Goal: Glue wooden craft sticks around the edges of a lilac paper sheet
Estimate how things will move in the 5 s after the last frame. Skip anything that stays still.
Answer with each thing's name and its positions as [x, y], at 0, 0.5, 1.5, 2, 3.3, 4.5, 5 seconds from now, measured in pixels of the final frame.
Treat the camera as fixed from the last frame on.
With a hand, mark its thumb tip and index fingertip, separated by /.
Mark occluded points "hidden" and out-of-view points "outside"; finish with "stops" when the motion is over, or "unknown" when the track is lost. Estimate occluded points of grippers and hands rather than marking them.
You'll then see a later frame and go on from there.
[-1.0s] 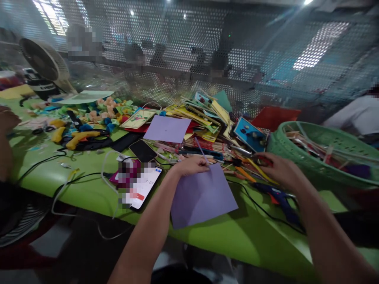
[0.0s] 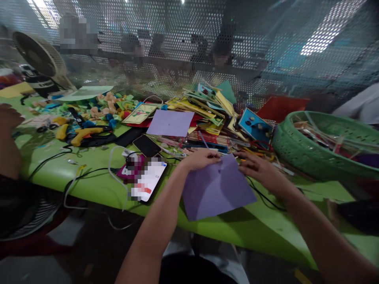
lilac paper sheet: [218, 187] [220, 216] [220, 210] [222, 211] [220, 204] stops
thin wooden craft stick: hidden [220, 169] [219, 172] [214, 174] [214, 171] stops
left hand: [221, 162]/[221, 165] [207, 138]/[211, 141] [199, 161]/[200, 162] [194, 162]/[196, 167] [208, 210]/[212, 196] [211, 216]/[214, 202] [211, 216]/[215, 200]
right hand: [239, 166]/[233, 156] [238, 220]/[233, 196] [237, 217]/[232, 202] [244, 216]/[240, 203] [237, 214]/[233, 201] stops

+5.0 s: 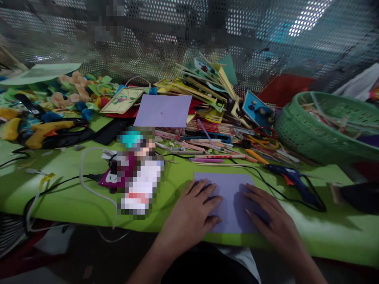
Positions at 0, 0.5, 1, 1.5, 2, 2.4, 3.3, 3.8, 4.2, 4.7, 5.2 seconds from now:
thin wooden craft stick: [219, 165] [219, 165] [219, 165] [219, 165] [219, 165] [219, 165] [223, 165] [217, 170] [215, 173] [217, 174] [223, 172]
left hand: [222, 220]/[223, 200] [222, 221]/[224, 200] [222, 221]/[223, 202] [222, 222]/[223, 203] [218, 209]/[218, 194] [212, 205]/[215, 189] [210, 203]/[214, 187] [213, 202]/[213, 188] [215, 203]/[213, 187] [216, 203]/[210, 179] [211, 198]/[207, 176]
right hand: [249, 210]/[243, 196] [250, 210]/[245, 195] [242, 181]/[233, 168] [213, 159]/[208, 158] [236, 148]/[232, 145] [263, 141]/[260, 137] [238, 161]/[235, 162] [231, 167]/[232, 169] [228, 171]/[230, 174] [228, 172]/[229, 175] [261, 163]/[256, 163]

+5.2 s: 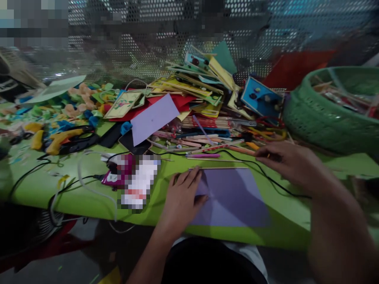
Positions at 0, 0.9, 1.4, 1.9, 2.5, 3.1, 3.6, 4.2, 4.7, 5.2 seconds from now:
lilac paper sheet: [227, 196] [227, 196] [227, 196] [225, 192] [237, 156] [229, 154] [227, 156] stops
yellow-handled scissors: [265, 133] [265, 133] [265, 133] [265, 133] hidden hidden hidden [329, 184] stops
thin wooden craft stick: [218, 168] [214, 171] [218, 163] [221, 160] hidden hidden hidden hidden hidden hidden
left hand: [206, 194]/[203, 173] [210, 199]/[205, 176] [210, 186]/[209, 170] [207, 183]/[206, 169] [207, 144]/[209, 147] [199, 141]/[198, 147] stops
right hand: [257, 157]/[254, 157] [237, 170]/[233, 170] [243, 162]/[239, 162] [270, 147]/[264, 146] unknown

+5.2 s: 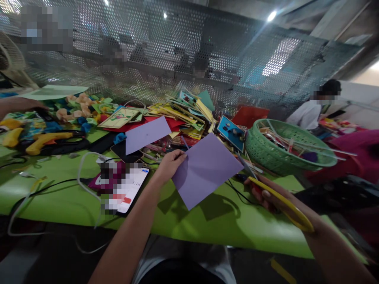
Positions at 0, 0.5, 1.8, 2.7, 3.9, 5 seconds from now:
left hand: [188, 156]/[186, 160] [188, 156]/[186, 160] [188, 156]/[187, 160] [192, 159]/[190, 163] stops
right hand: [260, 191]/[247, 184] [258, 190]/[246, 184] [254, 191]/[246, 184] [255, 189]/[245, 180] [251, 188]/[244, 182] [258, 188]/[249, 178]

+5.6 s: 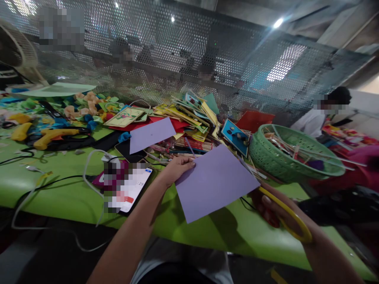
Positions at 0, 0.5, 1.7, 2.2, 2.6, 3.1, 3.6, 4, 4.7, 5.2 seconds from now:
lilac paper sheet: [215, 181] [217, 185] [218, 188] [218, 188] [218, 189] [219, 192] [219, 192] [219, 192] [220, 192] [221, 195]
left hand: [200, 164]/[194, 168] [201, 166]/[195, 170] [201, 167]/[196, 172] [201, 168]/[196, 172] [200, 169]/[196, 172] [201, 170]/[195, 174] [201, 170]/[197, 174] stops
right hand: [259, 195]/[251, 191] [255, 193]/[250, 190] [253, 194]/[247, 184] [256, 196]/[248, 188] [256, 197]/[247, 185] [258, 201]/[249, 185] [258, 199]/[246, 184] stops

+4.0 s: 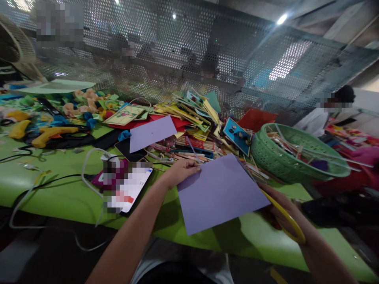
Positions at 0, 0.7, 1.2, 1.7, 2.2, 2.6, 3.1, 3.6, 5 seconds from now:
lilac paper sheet: [221, 192] [222, 193] [223, 196] [224, 197] [218, 206] [211, 216] [211, 197] [193, 213] [203, 213]
yellow-handled scissors: [273, 203] [272, 203] [273, 203] [272, 202] [270, 187] [240, 161] [233, 158] [235, 160] [235, 160]
thin wooden craft stick: hidden hidden hidden hidden hidden [216, 178] [211, 177] [208, 177] [198, 184]
left hand: [204, 170]/[198, 174] [204, 171]/[197, 175] [205, 172]/[197, 176] [206, 173]/[197, 177] [206, 179]/[199, 183] [204, 188]/[200, 192] [200, 175]/[198, 180] [188, 171]/[191, 173] [196, 234]/[196, 208]
right hand: [257, 197]/[248, 186] [260, 199]/[247, 187] [260, 200]/[247, 185] [255, 192]/[246, 189] [257, 181]/[252, 178] [242, 159]/[243, 152] [238, 158]/[235, 155] [216, 204]/[209, 195] [213, 188]/[209, 186]

